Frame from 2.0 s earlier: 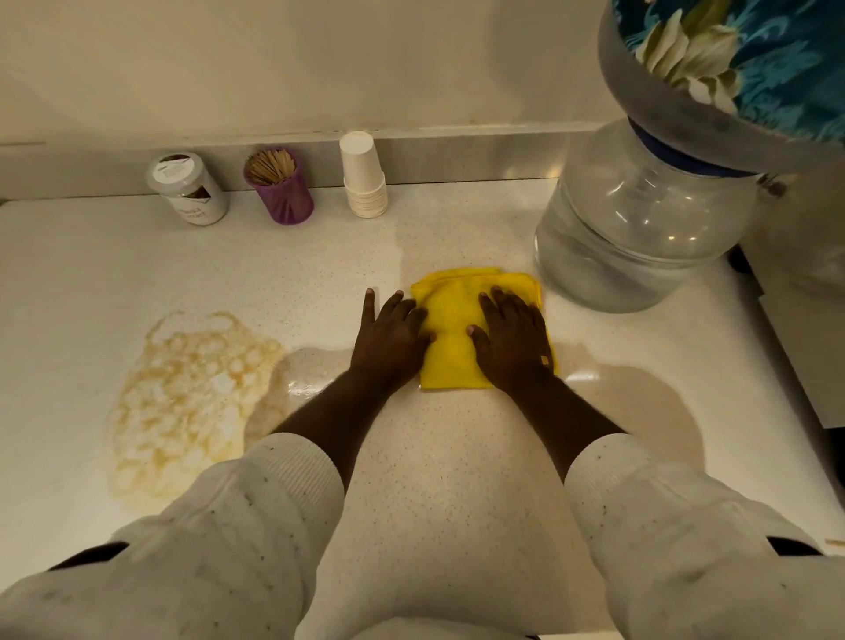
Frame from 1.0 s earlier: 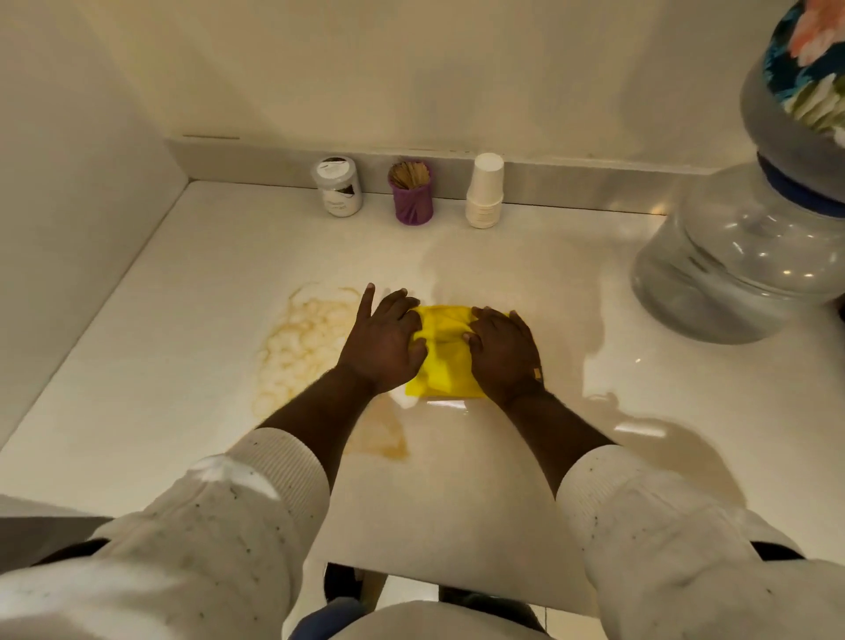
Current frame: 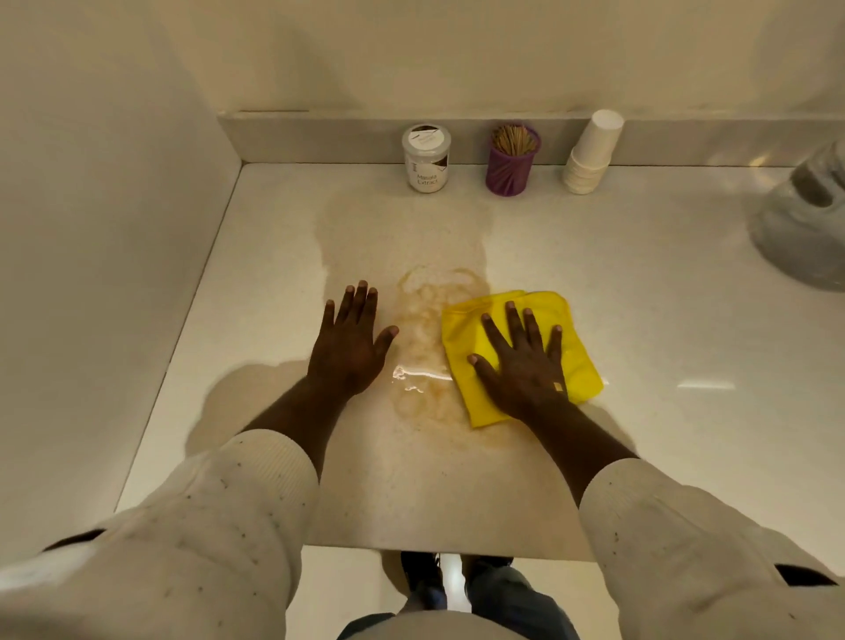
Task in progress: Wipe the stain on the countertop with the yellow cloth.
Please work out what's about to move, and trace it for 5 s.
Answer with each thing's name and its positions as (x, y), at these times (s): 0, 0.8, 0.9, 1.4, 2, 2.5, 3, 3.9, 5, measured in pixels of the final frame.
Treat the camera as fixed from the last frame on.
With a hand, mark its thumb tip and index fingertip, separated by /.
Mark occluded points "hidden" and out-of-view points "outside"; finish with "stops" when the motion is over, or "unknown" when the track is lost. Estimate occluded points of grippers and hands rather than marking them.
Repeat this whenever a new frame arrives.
yellow cloth: (518, 356) (452, 291) (438, 297) (433, 371) (455, 381) (509, 429) (530, 387) (497, 320) (411, 368)
left hand: (390, 326)/(368, 290) (363, 320)/(344, 287) (364, 320)/(343, 287) (377, 342)/(354, 301) (366, 370)/(347, 327) (423, 380)/(405, 332) (414, 373)/(394, 326) (379, 308)/(354, 271) (376, 340)/(343, 296)
right hand: (476, 354)/(492, 313) (406, 291)/(429, 254) (391, 301)/(412, 263) (383, 379)/(405, 331) (403, 383)/(429, 333) (464, 421)/(492, 372) (476, 377)/(506, 336) (449, 316)/(475, 277) (358, 378)/(379, 329)

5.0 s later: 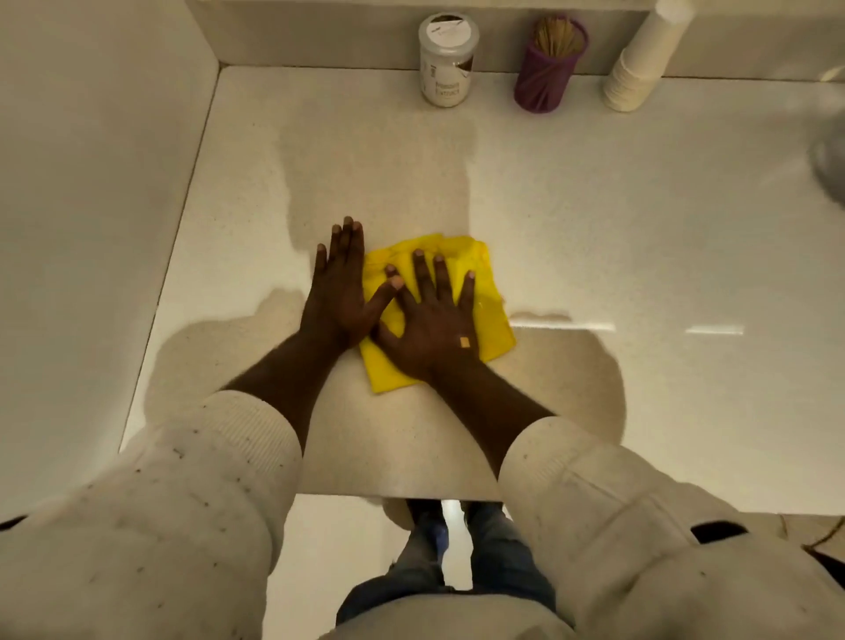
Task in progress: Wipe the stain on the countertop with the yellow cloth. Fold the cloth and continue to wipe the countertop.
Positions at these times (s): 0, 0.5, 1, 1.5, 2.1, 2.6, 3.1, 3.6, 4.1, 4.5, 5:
yellow cloth: (434, 311) (597, 365) (559, 399) (666, 314) (631, 195) (549, 281) (563, 357) (559, 359) (595, 365) (748, 330) outside
left hand: (395, 280)/(354, 229) (427, 338)/(393, 276) (465, 339)/(437, 273) (528, 281)/(502, 225) (504, 236)/(471, 188) (502, 253)/(471, 200) (505, 323)/(499, 290) (498, 320)/(493, 309) (532, 315)/(536, 295) (657, 281)/(663, 263) (754, 238)/(749, 223)
right hand: (375, 322)/(396, 268) (532, 353)/(570, 308) (497, 389)/(528, 334) (603, 295)/(641, 257) (568, 195)/(602, 162) (486, 284)/(516, 240) (549, 338)/(556, 300) (572, 332)/(564, 305) (634, 337)/(622, 310) (786, 309)/(760, 279) outside/(840, 228)

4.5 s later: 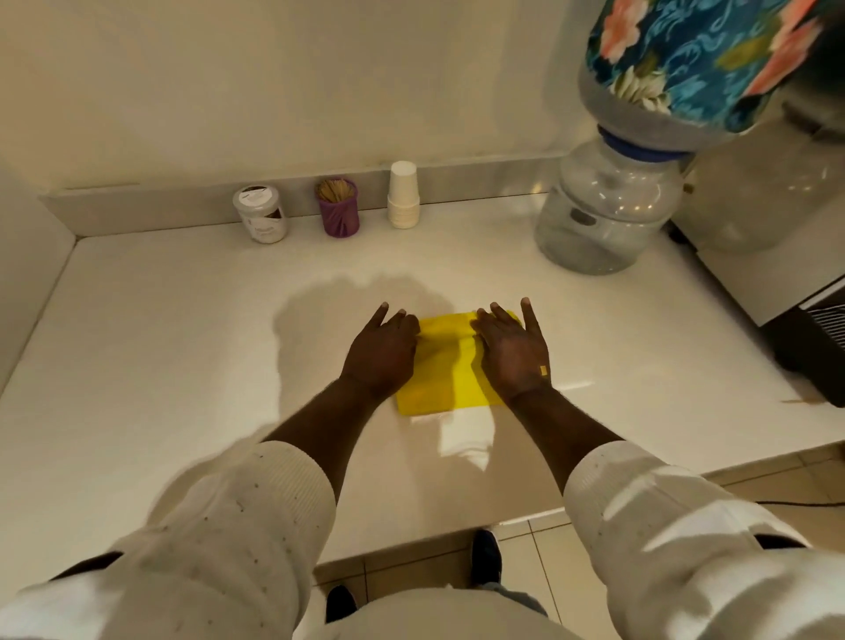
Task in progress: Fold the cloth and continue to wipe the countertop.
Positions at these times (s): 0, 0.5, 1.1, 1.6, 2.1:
yellow cloth: (463, 363) (537, 313) (534, 303) stops
left hand: (408, 341)/(411, 328) (481, 300)/(477, 291) (514, 313)/(485, 290) (514, 317)/(483, 291) (465, 311)/(435, 271)
right hand: (496, 343)/(482, 327) (555, 295)/(538, 284) (520, 310)/(522, 287) (518, 309)/(523, 279) (477, 304)/(493, 264)

